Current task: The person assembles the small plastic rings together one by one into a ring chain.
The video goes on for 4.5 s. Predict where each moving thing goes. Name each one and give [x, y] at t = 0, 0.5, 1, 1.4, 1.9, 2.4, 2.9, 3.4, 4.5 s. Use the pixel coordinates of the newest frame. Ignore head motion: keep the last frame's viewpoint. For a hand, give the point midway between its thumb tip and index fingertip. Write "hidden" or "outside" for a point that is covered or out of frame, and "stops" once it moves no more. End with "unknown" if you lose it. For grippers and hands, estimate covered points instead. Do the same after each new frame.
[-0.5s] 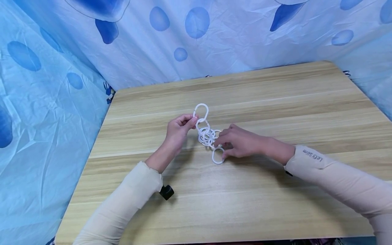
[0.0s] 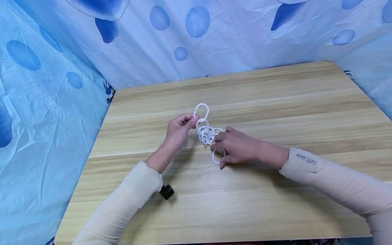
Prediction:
white plastic ring chain: [206, 131] [206, 131] [206, 130] [206, 130] [207, 131] [209, 131] [210, 132] [212, 136] [211, 138]
single white plastic ring: [218, 157] [217, 155] [218, 154] [219, 154] [221, 135] [223, 112] [214, 108] [209, 116] [210, 123]
left hand: [194, 117] [194, 118] [194, 118] [195, 118] [196, 119] [199, 121] [203, 126] [206, 128] [206, 121]
right hand: [213, 161] [213, 160] [214, 158] [214, 158] [215, 136] [217, 112] [209, 108] [204, 117] [205, 123]

